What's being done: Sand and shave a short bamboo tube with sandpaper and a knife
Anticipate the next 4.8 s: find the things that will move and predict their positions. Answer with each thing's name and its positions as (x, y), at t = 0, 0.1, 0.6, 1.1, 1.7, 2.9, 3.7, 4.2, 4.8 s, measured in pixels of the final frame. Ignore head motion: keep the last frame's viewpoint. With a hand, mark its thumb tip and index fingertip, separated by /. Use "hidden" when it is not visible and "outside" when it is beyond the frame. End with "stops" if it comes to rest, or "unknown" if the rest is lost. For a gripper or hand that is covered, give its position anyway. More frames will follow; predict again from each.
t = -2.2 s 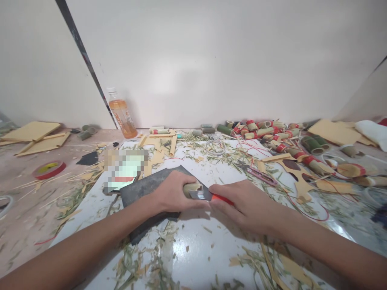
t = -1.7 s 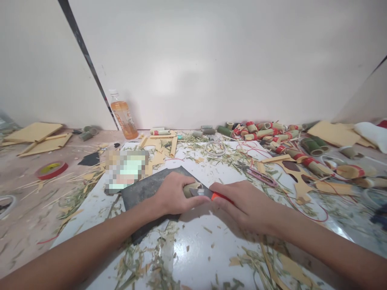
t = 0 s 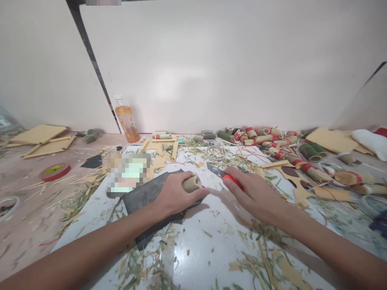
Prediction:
short bamboo tube: (191, 184) (193, 183) (199, 191) (197, 190) (196, 186) (200, 192) (201, 193) (200, 195) (197, 178)
orange utility knife: (230, 180) (229, 187) (232, 202) (229, 199) (232, 192) (225, 194) (226, 194) (235, 205) (240, 204)
left hand: (208, 188)/(194, 190) (208, 188)/(196, 189) (217, 204)/(205, 199) (217, 196)/(197, 199) (210, 196)/(199, 193) (215, 203)/(205, 200) (216, 206)/(210, 199) (218, 209)/(206, 202) (205, 187)/(203, 180)
right hand: (225, 180)/(229, 187) (223, 186)/(227, 194) (221, 203)/(229, 211) (221, 199)/(227, 205) (223, 190)/(225, 199) (224, 193)/(234, 206) (225, 192)/(235, 208) (228, 192)/(236, 212) (226, 188)/(237, 204)

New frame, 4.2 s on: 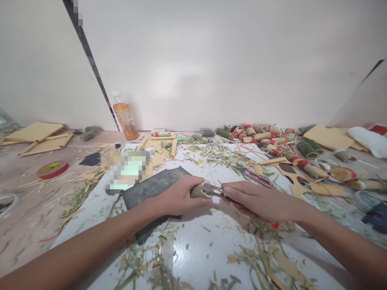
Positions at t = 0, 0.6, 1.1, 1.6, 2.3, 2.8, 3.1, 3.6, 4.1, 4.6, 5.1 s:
short bamboo tube: (199, 191) (196, 174) (195, 180) (196, 181) stops
orange utility knife: (233, 201) (237, 199) (231, 190) (230, 190) (240, 203) (232, 191) (232, 189) (232, 188) (232, 190) (238, 201) (241, 204)
left hand: (216, 204)/(204, 198) (204, 183)/(202, 177) (201, 187)/(206, 177) (203, 190)/(206, 182) (203, 195)/(206, 190) (203, 195)/(207, 186) (204, 195)/(208, 185) (204, 194)/(208, 185) stops
right hand: (225, 187)/(233, 207) (224, 184)/(235, 199) (223, 185)/(236, 199) (226, 189)/(232, 202) (228, 193)/(239, 209) (228, 189)/(241, 205) (228, 188)/(241, 203) (228, 189)/(241, 204) (228, 191)/(235, 205) (226, 191)/(236, 207) (228, 190)/(240, 206)

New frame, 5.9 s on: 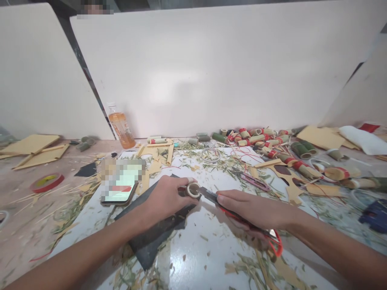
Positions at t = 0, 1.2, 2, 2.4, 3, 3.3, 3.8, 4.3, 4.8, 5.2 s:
orange utility knife: (238, 217) (225, 193) (231, 209) (232, 212) (237, 216) (227, 202) (229, 198) (231, 209) (225, 200) (234, 195)
large black sandpaper sheet: (154, 234) (160, 226) (159, 231) stops
left hand: (197, 201)/(196, 194) (196, 192)/(197, 181) (194, 195)/(201, 188) (195, 195)/(201, 188) (195, 196)/(200, 190) (195, 197)/(201, 191) (195, 197)/(200, 192) (196, 198)/(201, 188) stops
right hand: (216, 197)/(231, 217) (219, 192)/(232, 209) (217, 195)/(231, 212) (216, 196)/(230, 214) (217, 197)/(233, 218) (220, 200)/(235, 215) (222, 197)/(234, 214) (221, 198)/(229, 216) (218, 198)/(231, 215) (226, 198)/(243, 212)

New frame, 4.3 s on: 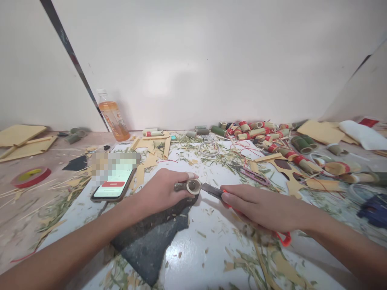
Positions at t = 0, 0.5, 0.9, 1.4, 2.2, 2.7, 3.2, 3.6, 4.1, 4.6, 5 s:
orange utility knife: (231, 205) (225, 196) (234, 190) (229, 194) (226, 192) (226, 196) (226, 197) (226, 198) (228, 199) (231, 206) (225, 192)
right hand: (221, 193)/(228, 212) (218, 194)/(231, 211) (226, 194)/(244, 208) (221, 193)/(234, 210) (222, 191)/(233, 210) (220, 192)/(234, 211) (220, 192)/(234, 211) (220, 192)/(231, 211) (219, 194)/(227, 210) (216, 195)/(227, 211) (217, 194)/(232, 209)

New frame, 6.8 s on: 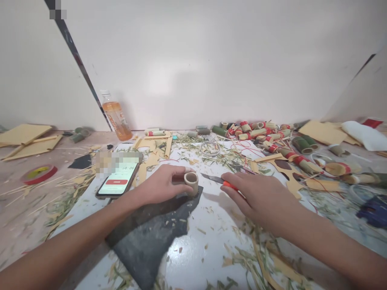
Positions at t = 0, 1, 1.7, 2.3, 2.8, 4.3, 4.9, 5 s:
short bamboo tube: (191, 182) (188, 178) (187, 181) (189, 189) stops
orange utility knife: (229, 185) (233, 209) (220, 204) (222, 199) (222, 203) (221, 203) (220, 199) (220, 198)
left hand: (193, 190)/(199, 184) (200, 187)/(196, 184) (199, 191)/(195, 182) (197, 197)/(202, 187) (197, 203)/(199, 190) stops
right hand: (224, 186)/(232, 194) (215, 187)/(219, 211) (211, 204)/(220, 218) (215, 199)/(224, 210) (215, 205)/(228, 216) (216, 204)/(228, 215) (216, 200)/(226, 209) (215, 198)/(225, 207)

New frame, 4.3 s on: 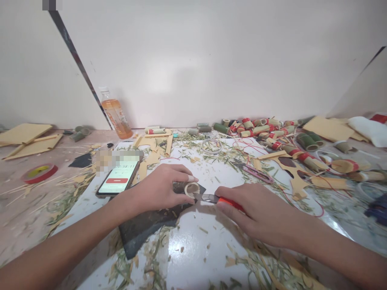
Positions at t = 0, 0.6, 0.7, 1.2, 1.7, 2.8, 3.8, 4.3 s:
short bamboo tube: (189, 189) (188, 190) (188, 189) (187, 188) (189, 191) (192, 174) (198, 196) (193, 176)
orange utility knife: (224, 201) (223, 198) (222, 197) (215, 193) (222, 200) (240, 178) (229, 190) (234, 197)
large black sandpaper sheet: (149, 221) (149, 221) (149, 221) (149, 221) (149, 221) (149, 221) (152, 218) (156, 211)
left hand: (197, 202)/(200, 189) (196, 202)/(199, 189) (196, 201)/(199, 187) (196, 199)/(198, 183) (194, 200)/(200, 189) (197, 179)/(201, 168) (199, 199)/(210, 192) (199, 185)/(203, 171)
right hand: (218, 203)/(231, 214) (218, 198)/(228, 208) (217, 197)/(228, 206) (216, 195)/(221, 198) (214, 202)/(227, 211) (221, 183)/(238, 191) (213, 193)/(225, 200) (221, 179)/(228, 195)

